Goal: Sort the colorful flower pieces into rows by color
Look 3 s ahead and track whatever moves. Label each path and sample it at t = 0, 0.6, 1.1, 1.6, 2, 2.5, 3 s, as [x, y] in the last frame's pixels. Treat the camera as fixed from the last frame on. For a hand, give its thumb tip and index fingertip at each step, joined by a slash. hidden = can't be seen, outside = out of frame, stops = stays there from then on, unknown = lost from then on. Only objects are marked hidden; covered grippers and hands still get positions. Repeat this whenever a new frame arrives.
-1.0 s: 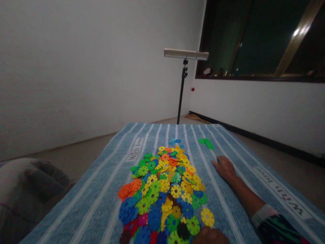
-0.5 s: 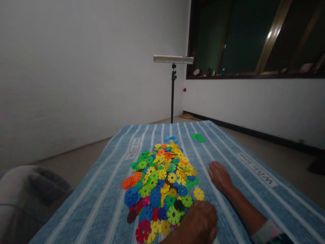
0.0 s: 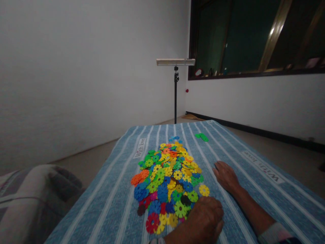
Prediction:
right hand: [214, 168]/[214, 167] [214, 168]/[214, 168] [215, 167]/[215, 166] [215, 167]/[215, 166] [215, 169]/[214, 167] [207, 170]/[205, 168] [179, 167]/[178, 166]

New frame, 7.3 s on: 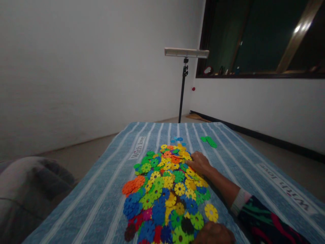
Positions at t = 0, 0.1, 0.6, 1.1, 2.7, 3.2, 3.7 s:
yellow flower piece: hidden hidden [195, 157] [197, 166] hidden [201, 174] [213, 200]
left hand: [233, 242]/outside outside outside outside outside outside outside
right hand: [187, 161]/[192, 162] [187, 161]/[191, 161] [195, 160]/[198, 163] [202, 170]/[202, 168] unknown

